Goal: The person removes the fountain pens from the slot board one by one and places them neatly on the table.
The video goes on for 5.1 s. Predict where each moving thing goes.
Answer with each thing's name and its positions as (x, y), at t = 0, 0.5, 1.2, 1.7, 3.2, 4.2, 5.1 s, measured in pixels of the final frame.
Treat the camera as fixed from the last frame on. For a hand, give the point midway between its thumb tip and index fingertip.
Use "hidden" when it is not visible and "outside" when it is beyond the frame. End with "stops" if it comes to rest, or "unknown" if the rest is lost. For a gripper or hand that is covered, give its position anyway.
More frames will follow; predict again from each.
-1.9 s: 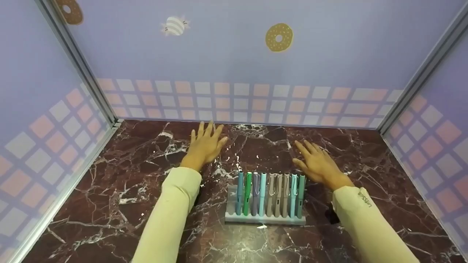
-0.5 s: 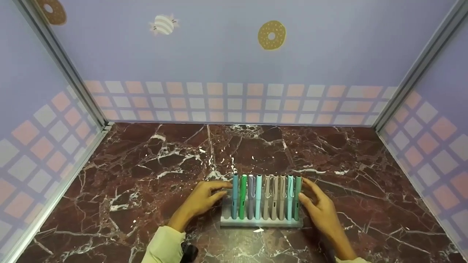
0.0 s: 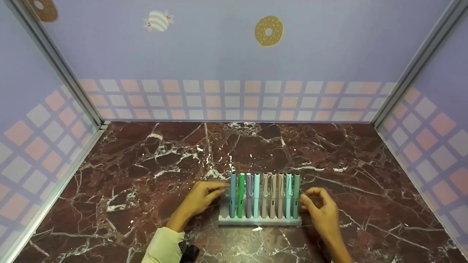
sage green fountain pen: (296, 196) (296, 196) (296, 196) (297, 197) (280, 207) (243, 234) (224, 247)
right hand: (300, 191) (293, 197) (291, 198) (292, 198) (276, 207) (240, 234) (222, 252)

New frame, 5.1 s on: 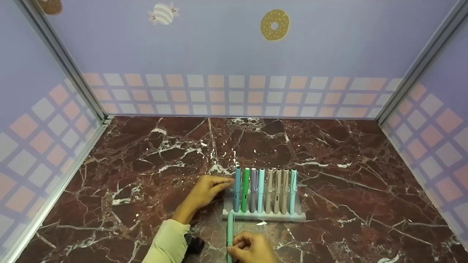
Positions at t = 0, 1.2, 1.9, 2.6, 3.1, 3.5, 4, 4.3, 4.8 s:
right hand: (227, 245) (223, 249) (222, 248) (224, 247) (245, 229) (273, 205) (297, 190) (295, 192) (292, 194)

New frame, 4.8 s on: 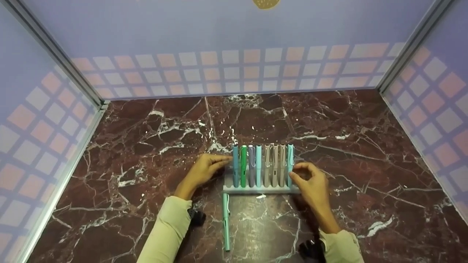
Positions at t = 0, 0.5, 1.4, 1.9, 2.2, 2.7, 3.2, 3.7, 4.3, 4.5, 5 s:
light blue fountain pen: (290, 166) (290, 166) (293, 164) (294, 162) (292, 163) (288, 166) (282, 171) (278, 174) (270, 181) (268, 183) (260, 188)
right hand: (289, 167) (288, 168) (289, 166) (290, 164) (289, 165) (284, 168) (279, 172) (274, 176) (267, 181) (264, 183) (256, 189)

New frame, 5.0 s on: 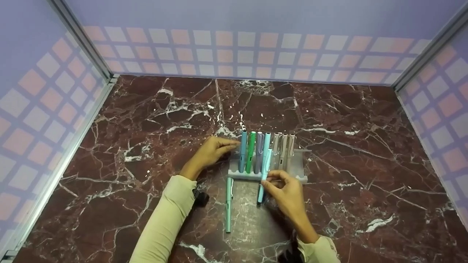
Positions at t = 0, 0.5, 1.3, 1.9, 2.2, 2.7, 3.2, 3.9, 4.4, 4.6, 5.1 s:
light blue fountain pen: (265, 175) (248, 187) (239, 197) (240, 202) (239, 204) stops
right hand: (261, 176) (246, 188) (237, 198) (237, 203) (236, 206) (235, 207) (234, 207) (234, 207) (238, 204) (241, 202) (273, 169)

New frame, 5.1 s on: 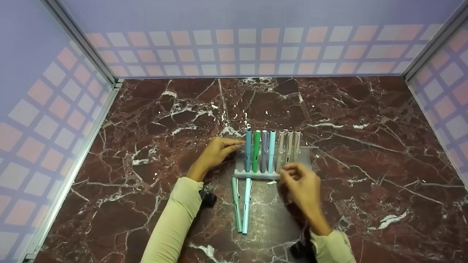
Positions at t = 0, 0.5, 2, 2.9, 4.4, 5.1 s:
taupe fountain pen: (297, 152) (297, 152) (296, 153) (300, 153) (266, 184) (261, 197)
right hand: (279, 168) (297, 156) (292, 157) (295, 155) (262, 186) (257, 199)

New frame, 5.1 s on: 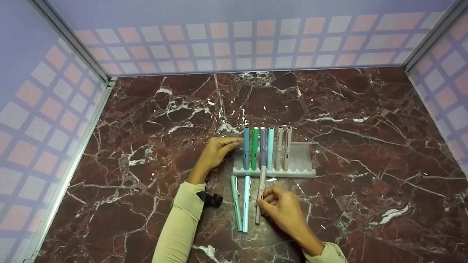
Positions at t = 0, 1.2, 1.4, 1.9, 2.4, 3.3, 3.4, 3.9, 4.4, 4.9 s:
taupe fountain pen: (260, 195) (257, 204) stops
right hand: (257, 197) (254, 207) (254, 207) (253, 208) (253, 204) (292, 160) (295, 157) (293, 151) (285, 154) (284, 154)

